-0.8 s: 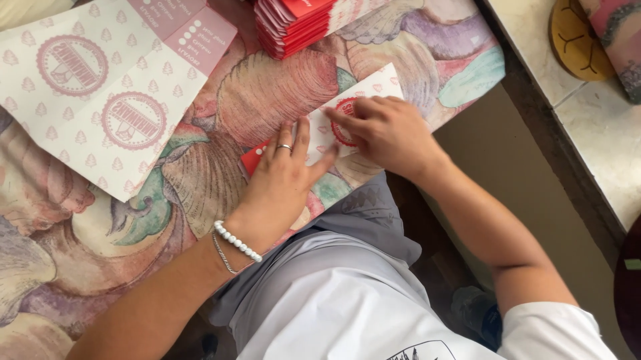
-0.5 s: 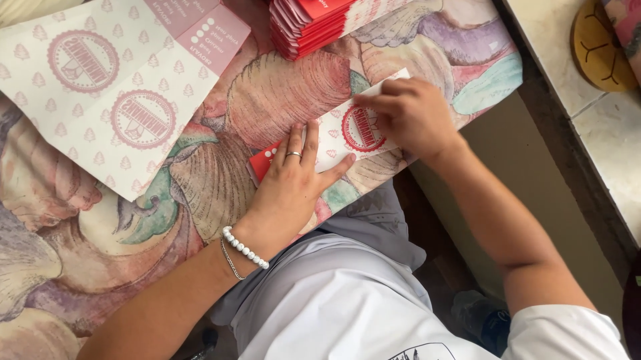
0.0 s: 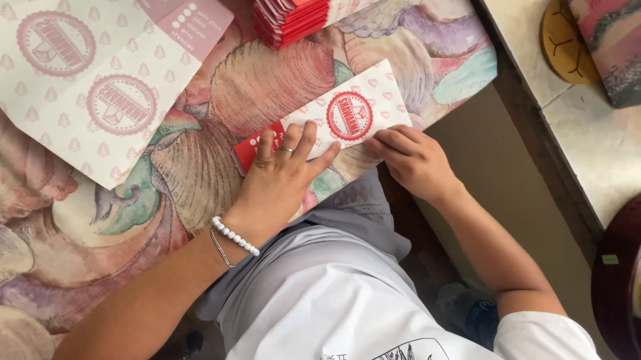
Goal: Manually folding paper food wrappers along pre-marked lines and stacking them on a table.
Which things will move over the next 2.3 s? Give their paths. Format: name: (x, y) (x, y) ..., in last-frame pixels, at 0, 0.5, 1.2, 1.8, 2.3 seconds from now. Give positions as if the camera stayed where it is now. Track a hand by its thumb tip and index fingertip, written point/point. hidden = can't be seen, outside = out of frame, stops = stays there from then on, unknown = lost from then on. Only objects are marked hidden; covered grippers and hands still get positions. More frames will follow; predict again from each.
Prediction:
folded red and white paper wrapper: (327, 120) (323, 125) (323, 127) (328, 123) (348, 112)
left hand: (301, 180)/(335, 146) (282, 189)/(301, 168) (277, 184)/(298, 166) (282, 176)/(295, 156) (296, 117)/(289, 113)
right hand: (382, 147)/(367, 142) (379, 151)/(362, 145) (385, 132)/(357, 111) (406, 77)/(374, 67) (427, 63)/(424, 42)

